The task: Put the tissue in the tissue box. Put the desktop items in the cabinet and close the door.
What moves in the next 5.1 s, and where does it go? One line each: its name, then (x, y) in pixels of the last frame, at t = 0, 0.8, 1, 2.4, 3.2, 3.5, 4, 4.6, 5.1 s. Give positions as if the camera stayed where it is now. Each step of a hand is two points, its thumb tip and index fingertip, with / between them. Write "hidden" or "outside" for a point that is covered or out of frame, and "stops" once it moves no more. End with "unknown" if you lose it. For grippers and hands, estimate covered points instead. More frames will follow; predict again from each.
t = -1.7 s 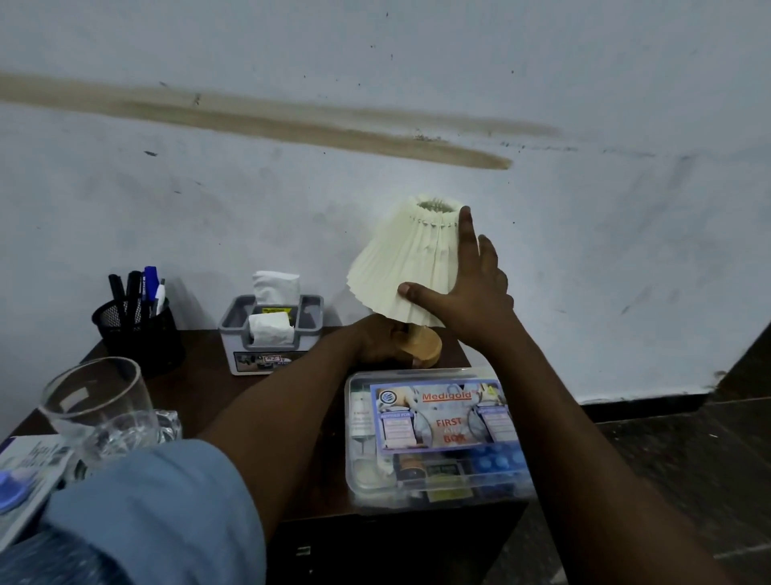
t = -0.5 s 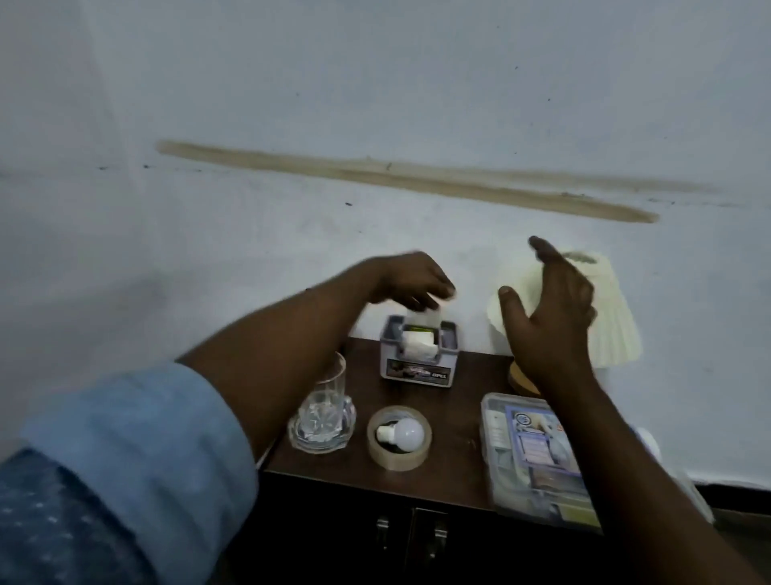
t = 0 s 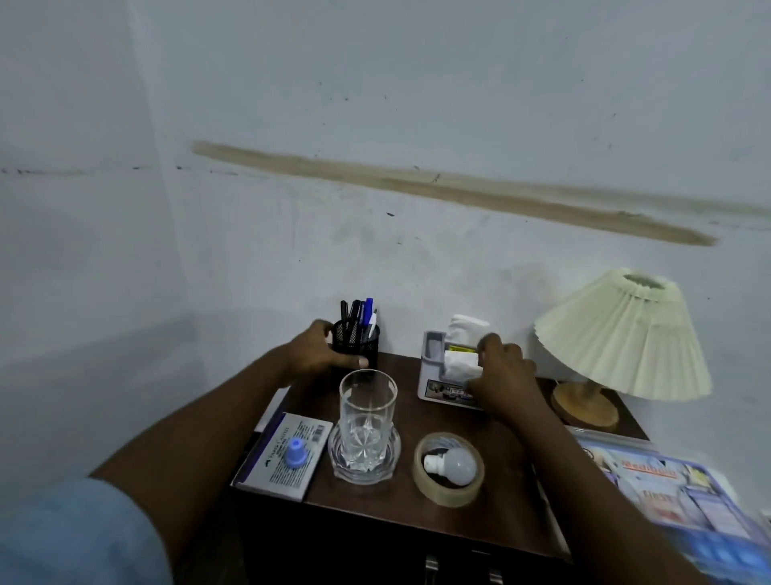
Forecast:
white tissue: (461, 365) (461, 365) (461, 365) (461, 369) (466, 370) (467, 371) (487, 378) (473, 383) (473, 383)
left hand: (366, 366)/(334, 332) (365, 386)/(364, 358) (359, 389)/(344, 336) (463, 351)/(460, 352) (462, 364)/(453, 357) (464, 369)/(452, 359) (491, 375)/(487, 362) outside/(485, 562) outside
right hand: (469, 386)/(479, 352) (488, 392)/(486, 373) (479, 391)/(479, 347) (475, 372)/(480, 362) (494, 359)/(485, 360) (499, 359)/(489, 354) (510, 398)/(506, 379) outside outside

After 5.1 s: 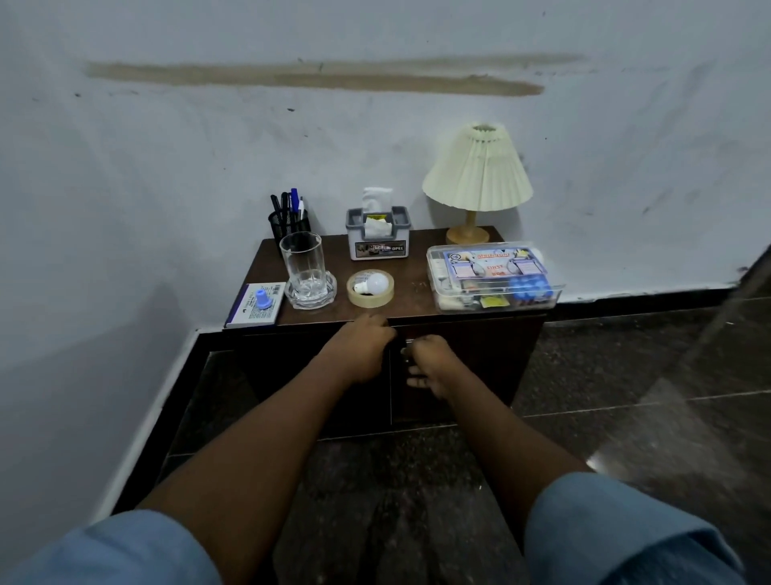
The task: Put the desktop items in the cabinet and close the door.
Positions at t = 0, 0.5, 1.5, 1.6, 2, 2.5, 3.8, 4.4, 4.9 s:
dark wooden cabinet door: (464, 372) (471, 373) (473, 399) (475, 401) (496, 410) (560, 450) (558, 430) stops
dark wooden cabinet door: (307, 384) (307, 384) (307, 384) (307, 384) (307, 384) (307, 384) (307, 384) (318, 389) (309, 417)
left hand: (382, 348)/(391, 339) (399, 341)/(417, 325) (440, 378)/(438, 380) (443, 379)/(441, 379) (485, 413)/(487, 366) (566, 432)/(582, 353) (377, 380)/(391, 326) (353, 405)/(359, 330) (318, 387)/(324, 376)
right hand: (404, 352)/(402, 348) (412, 353)/(416, 355) (466, 343)/(487, 354) (464, 349)/(487, 358) (490, 371)/(495, 374) (562, 401)/(563, 378) (372, 376)/(401, 334) (364, 354)/(378, 348) (331, 390)/(335, 407)

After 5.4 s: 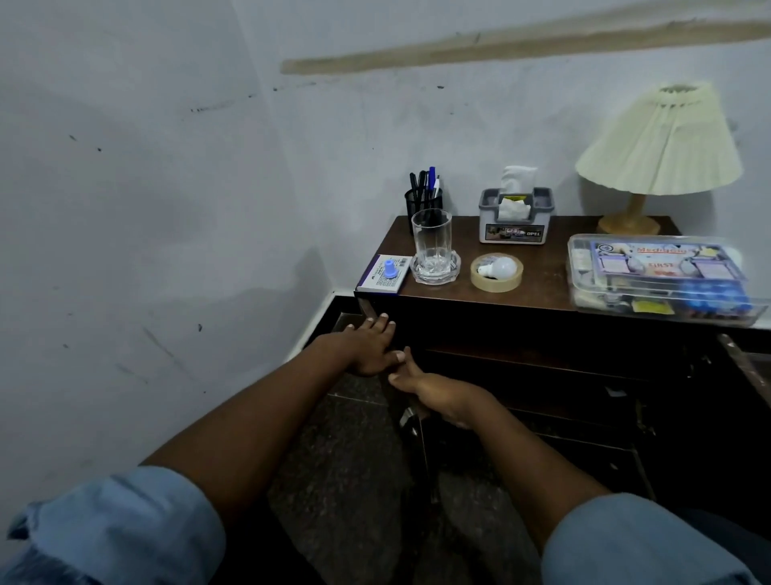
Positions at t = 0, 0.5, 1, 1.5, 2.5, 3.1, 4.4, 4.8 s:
clear drinking glass: (432, 241) (432, 241) (432, 241) (432, 241) (432, 241) (429, 239) (425, 286) (436, 314)
round glass coaster: (436, 269) (436, 269) (436, 269) (436, 269) (436, 269) (436, 269) (417, 332) (413, 345)
dark wooden cabinet door: (395, 392) (350, 410) (317, 412) (323, 400) (319, 379) stops
left hand: (400, 352)/(390, 319) (382, 355)/(361, 327) (350, 354)/(337, 323) (364, 349)/(349, 317) (410, 282)/(386, 241) (425, 288)/(425, 277) (400, 322)/(420, 322) (402, 338)/(411, 340)
right hand: (386, 374)/(405, 349) (315, 386)/(347, 338) (311, 387)/(334, 342) (329, 385)/(336, 341) (436, 267)/(468, 225) (412, 245)/(441, 217) (415, 294)/(433, 263) (430, 333)/(445, 294)

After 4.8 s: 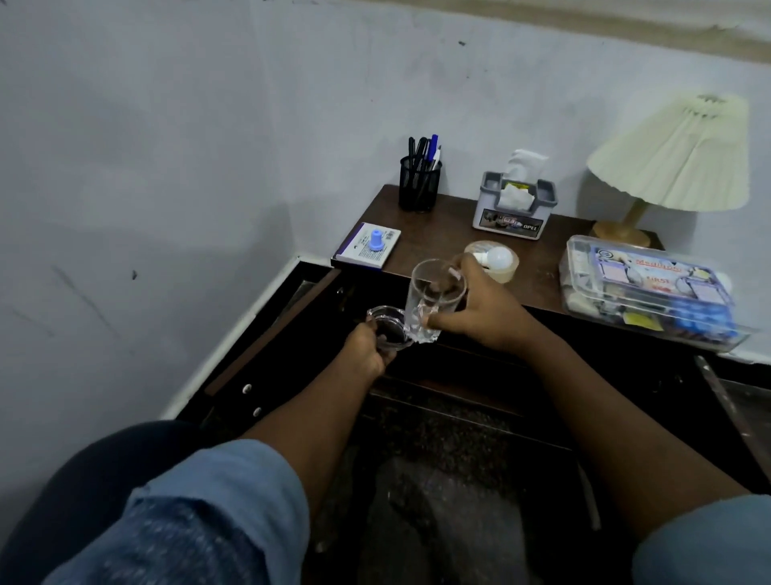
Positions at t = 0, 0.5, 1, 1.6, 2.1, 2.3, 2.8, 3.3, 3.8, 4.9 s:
clear drinking glass: (431, 299) (436, 355) (423, 316) (399, 303) (389, 298) stops
round glass coaster: (389, 328) (388, 319) (389, 313) (388, 310) (387, 310) (387, 309) (390, 300) stops
white and purple stamp pad box: (369, 245) (369, 245) (369, 245) (369, 245) (369, 245) (369, 245) (369, 245) (369, 245) (369, 245) (409, 373)
small blue stamp: (376, 240) (376, 240) (376, 240) (376, 240) (376, 240) (376, 240) (376, 240) (376, 240) (376, 240) (437, 329)
left hand: (379, 318)/(388, 322) (382, 313)/(385, 314) (385, 331)/(382, 324) (386, 324)/(383, 322) (385, 322)/(384, 320) (384, 322)/(384, 318) (383, 315)/(385, 310) (387, 304)/(396, 306) (383, 261)/(345, 237) (424, 401)/(387, 385)
right hand: (423, 319)/(444, 279) (430, 363)/(446, 334) (437, 298)/(429, 311) (411, 294)/(408, 293) (377, 298)/(384, 299) (379, 298)/(385, 299) (402, 309)/(395, 307) (406, 314)/(398, 313) (400, 243)/(397, 239) (439, 324)/(443, 331)

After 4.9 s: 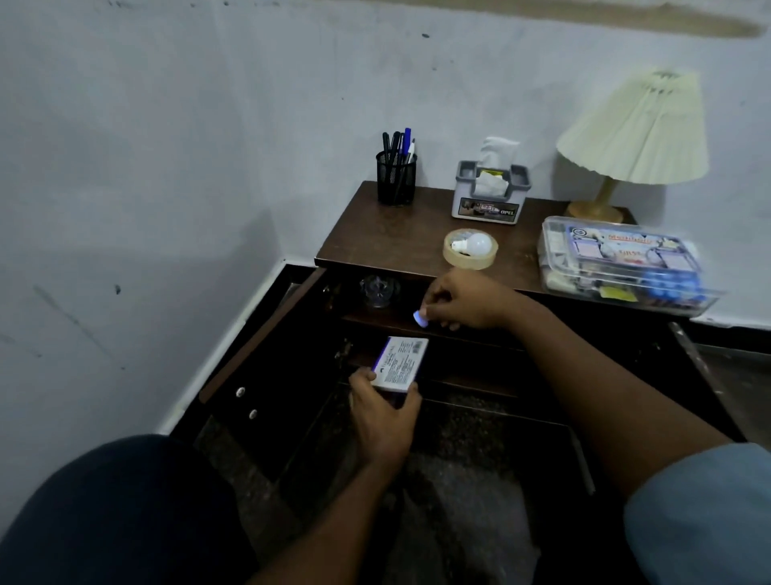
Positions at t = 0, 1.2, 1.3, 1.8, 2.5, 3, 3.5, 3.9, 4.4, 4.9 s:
white and purple stamp pad box: (400, 363) (423, 309) (422, 309) (422, 309) hidden hidden (416, 306) stops
roll of tape: (470, 251) (470, 251) (470, 251) (470, 251) (470, 251) (463, 257) (455, 337) (469, 315) stops
white light bulb: (475, 245) (475, 245) (475, 245) (475, 245) (470, 244) (476, 238) (486, 319) (519, 345) (498, 314) (498, 317)
left hand: (415, 388)/(378, 376) (432, 331)/(404, 316) (432, 330)/(404, 316) (435, 333)/(401, 313) (448, 280)/(438, 268) (466, 266)/(455, 256) (456, 365)/(444, 352) (466, 328)/(460, 322) stops
right hand: (424, 312)/(428, 319) (431, 305)/(436, 305) (429, 305)/(433, 302) (433, 315)/(430, 299) (455, 255)/(479, 218) (474, 241)/(488, 233) (487, 306)/(484, 315) (517, 339)/(518, 344) (498, 309)/(499, 317) (489, 328)/(501, 320)

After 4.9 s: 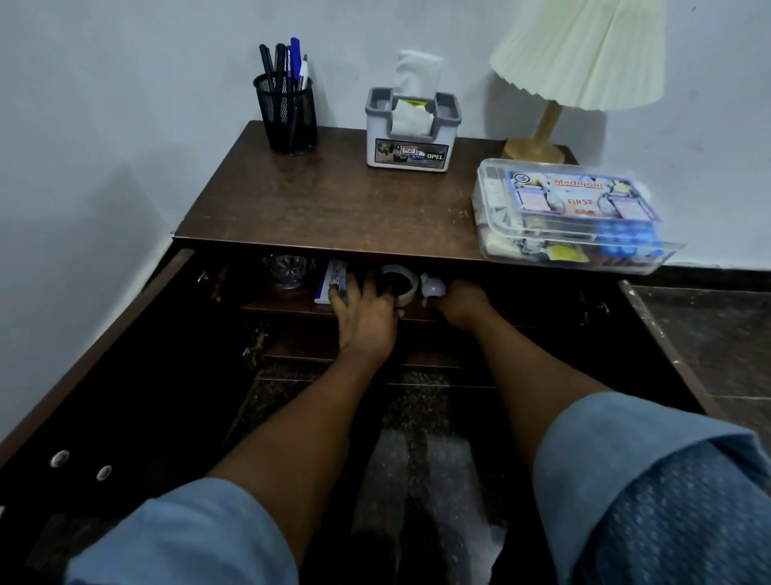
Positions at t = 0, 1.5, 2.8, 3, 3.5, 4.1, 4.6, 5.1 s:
clear plastic first aid box: (572, 215) (476, 287) (508, 306) (500, 302) (506, 298) (533, 313) stops
left hand: (395, 311)/(387, 293) (396, 308)/(384, 307) (486, 309)/(483, 316) (483, 308)/(474, 312) (481, 294)/(466, 300) (448, 291)/(455, 327) (240, 215)/(222, 261) (98, 285)/(130, 273)
right hand: (423, 302)/(437, 289) (557, 305)/(553, 299) (537, 304)/(517, 311) (530, 316)/(520, 311) (535, 317)/(521, 309) (464, 285)/(460, 297) (318, 290)/(315, 287) (133, 355)/(98, 327)

